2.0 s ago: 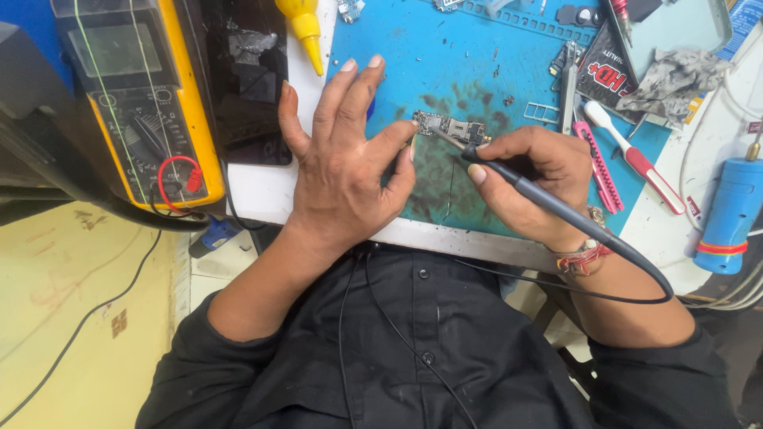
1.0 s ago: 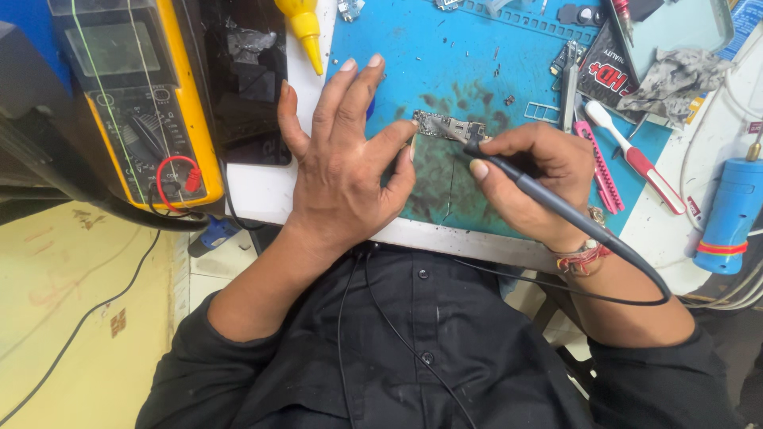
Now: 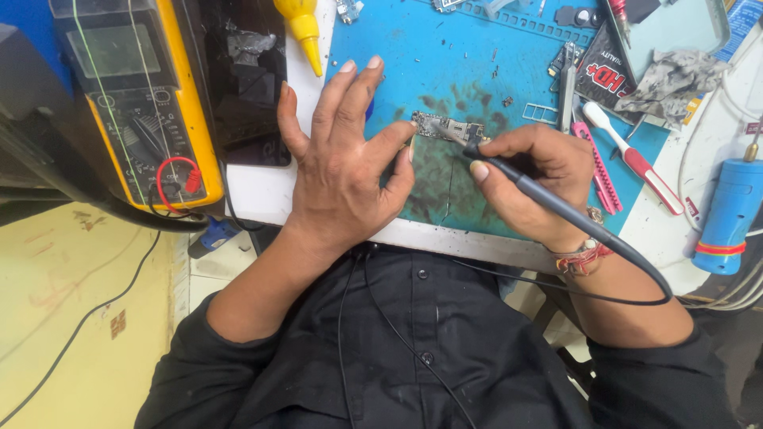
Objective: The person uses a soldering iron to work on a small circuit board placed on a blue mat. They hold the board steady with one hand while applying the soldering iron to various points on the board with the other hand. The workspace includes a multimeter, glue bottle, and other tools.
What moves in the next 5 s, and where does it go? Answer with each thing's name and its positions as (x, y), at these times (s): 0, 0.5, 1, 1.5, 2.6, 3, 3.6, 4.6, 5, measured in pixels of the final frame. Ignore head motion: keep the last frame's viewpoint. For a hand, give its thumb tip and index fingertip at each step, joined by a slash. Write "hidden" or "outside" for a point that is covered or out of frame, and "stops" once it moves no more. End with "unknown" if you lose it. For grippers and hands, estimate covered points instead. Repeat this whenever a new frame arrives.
small circuit board: (448, 129) (448, 128) (448, 129) (449, 131) (426, 137) (421, 133) stops
dark gray soldering iron: (531, 188) (532, 192) (529, 191) (547, 179) (547, 180) (531, 185) (527, 193) (520, 199) (514, 202)
left hand: (410, 152)/(407, 134) (409, 152)/(408, 135) (410, 152)/(407, 134) (409, 158)/(401, 135) (431, 171)/(410, 124) (417, 163)/(400, 138) (416, 162)/(392, 147) stops
right hand: (480, 166)/(491, 152) (481, 166)/(491, 154) (480, 166)/(489, 155) (496, 154)/(502, 132) (501, 148)/(505, 127) (484, 157)/(492, 136) (477, 166)/(493, 156) (469, 170)/(482, 157) (465, 174)/(478, 159)

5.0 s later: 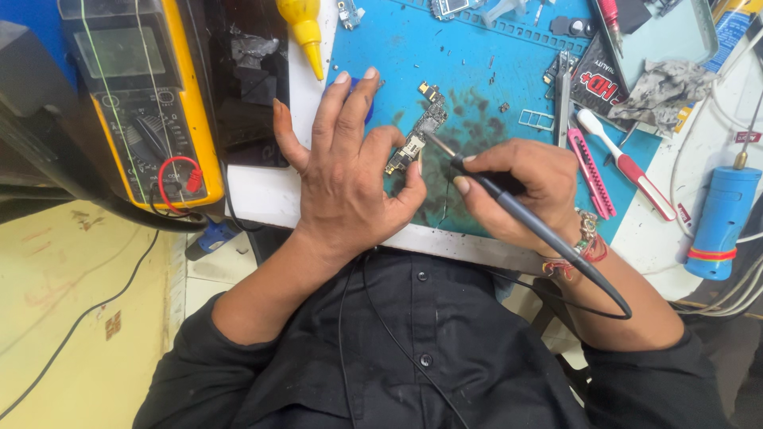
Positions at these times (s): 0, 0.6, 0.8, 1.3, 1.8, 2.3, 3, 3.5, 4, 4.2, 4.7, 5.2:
dark gray soldering iron: (513, 205) (515, 199) (512, 200) (511, 200) (509, 202) (512, 200) (517, 199) (518, 199) (531, 197) (539, 197) (536, 201) (531, 201)
left hand: (413, 165)/(391, 148) (414, 164)/(392, 147) (415, 163)/(392, 148) (414, 163)/(393, 147) (415, 164)/(392, 147) (415, 164)/(393, 147) (415, 162)/(397, 144) (415, 162)/(397, 144) (416, 165)/(398, 139) (413, 170)/(409, 134) (395, 151)/(411, 124) (392, 157)/(403, 133)
right hand: (465, 177)/(478, 162) (462, 175)/(474, 159) (462, 175)/(474, 160) (461, 176)/(473, 159) (460, 177)/(472, 160) (463, 172)/(475, 155) (468, 171)/(479, 156) (468, 173)/(478, 159) (480, 168)/(491, 154) (491, 167)/(502, 153) (482, 173)/(494, 163) (476, 177)/(487, 164)

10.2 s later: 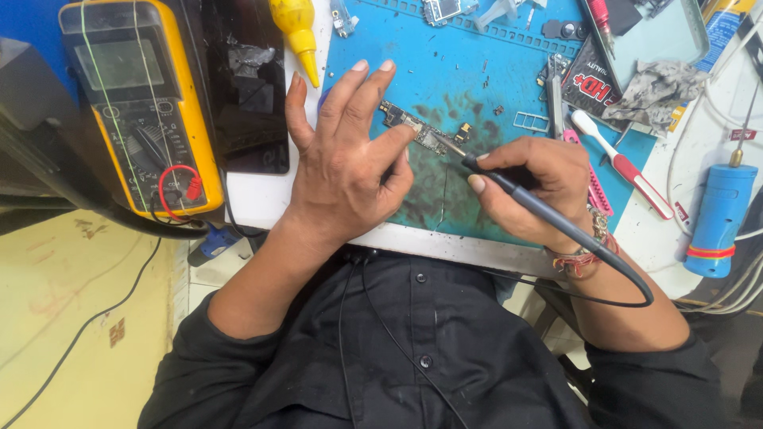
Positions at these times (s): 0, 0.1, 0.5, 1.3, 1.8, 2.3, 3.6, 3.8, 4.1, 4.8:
small circuit board: (421, 131) (421, 131) (421, 130) (420, 130) (431, 132) (465, 109) (422, 107) (407, 113) (391, 115) (398, 115)
dark gray soldering iron: (527, 199) (525, 203) (523, 200) (524, 203) (502, 180) (516, 176) (522, 188) (502, 194) (476, 193) (477, 190)
left hand: (399, 155)/(402, 141) (399, 155)/(402, 140) (400, 155)/(402, 140) (400, 155)/(401, 140) (414, 154)/(392, 139) (431, 141)/(436, 97) (401, 157)/(398, 105) (386, 166)/(374, 124) (380, 170)/(363, 136) (385, 170)/(368, 138)
right hand: (476, 181)/(485, 167) (475, 182)/(484, 168) (474, 181)/(483, 167) (478, 180)/(484, 164) (471, 165)/(474, 122) (487, 164)/(492, 130) (469, 157)/(482, 143) (450, 171)/(462, 157) (427, 172)/(438, 156) (428, 174)/(440, 158)

